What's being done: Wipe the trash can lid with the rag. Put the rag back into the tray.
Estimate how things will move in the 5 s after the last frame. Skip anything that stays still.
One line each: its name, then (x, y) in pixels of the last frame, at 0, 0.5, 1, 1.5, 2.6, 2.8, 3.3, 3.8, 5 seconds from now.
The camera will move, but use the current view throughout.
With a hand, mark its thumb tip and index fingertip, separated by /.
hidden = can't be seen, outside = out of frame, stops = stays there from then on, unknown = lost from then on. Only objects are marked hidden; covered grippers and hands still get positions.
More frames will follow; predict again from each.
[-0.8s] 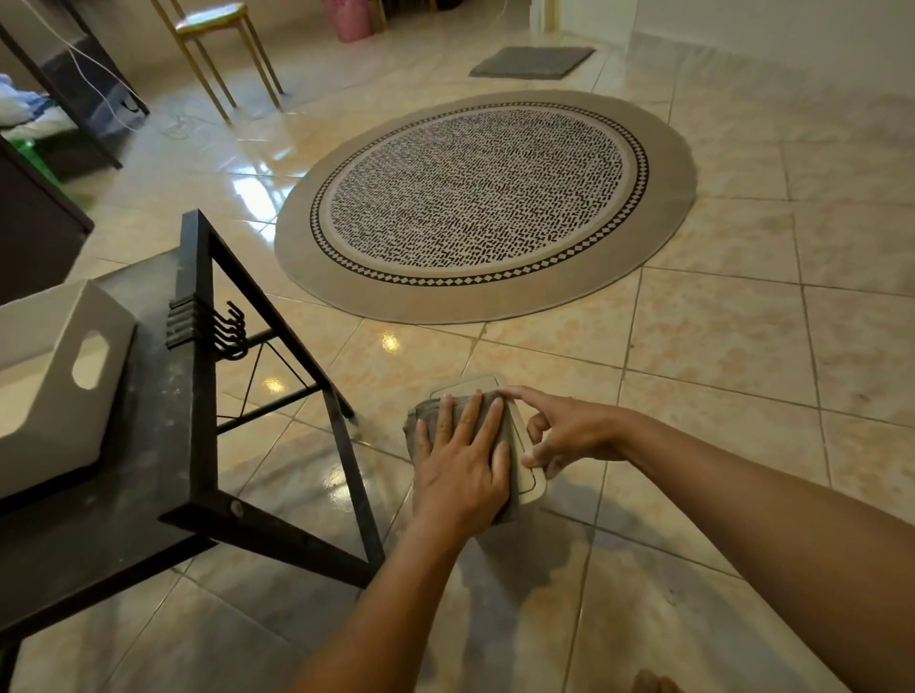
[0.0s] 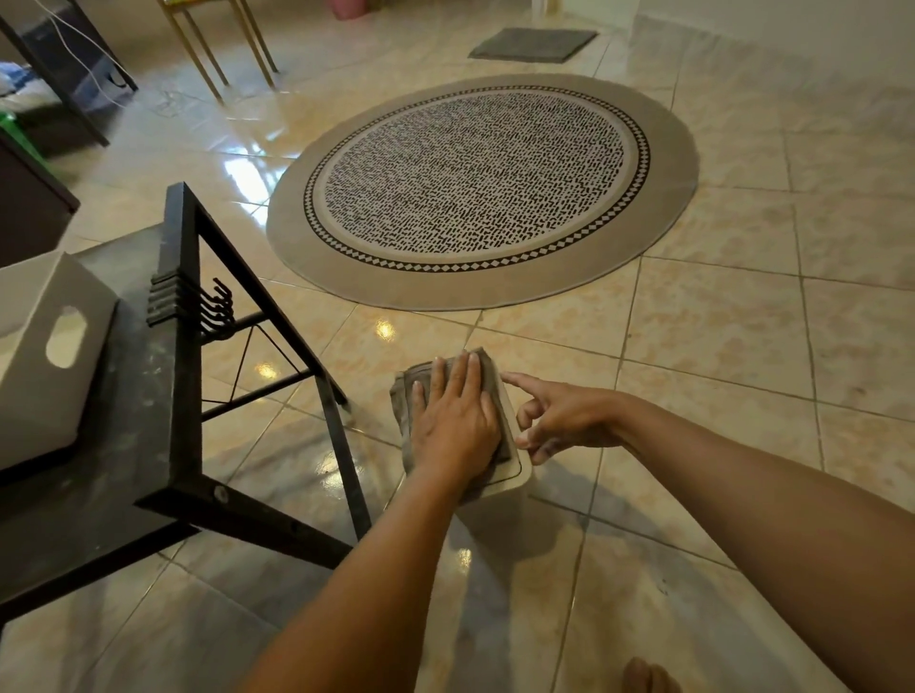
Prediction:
gray folded rag: (452, 424) (460, 426) (464, 465) (462, 470) (440, 426) (451, 477) (455, 456) (467, 448) outside
left hand: (486, 391)/(470, 349) (506, 406)/(491, 359) (513, 448)/(489, 394) (509, 438)/(470, 395) (471, 398)/(444, 353) (506, 462)/(479, 409) (503, 429)/(476, 378) (451, 419)/(435, 439) outside
right hand: (519, 443)/(497, 368) (520, 427)/(499, 366) (519, 427)/(497, 366) (513, 428)/(488, 365) (500, 435)/(489, 364) (506, 432)/(486, 366) (515, 428)/(494, 365) (528, 423)/(511, 360) outside

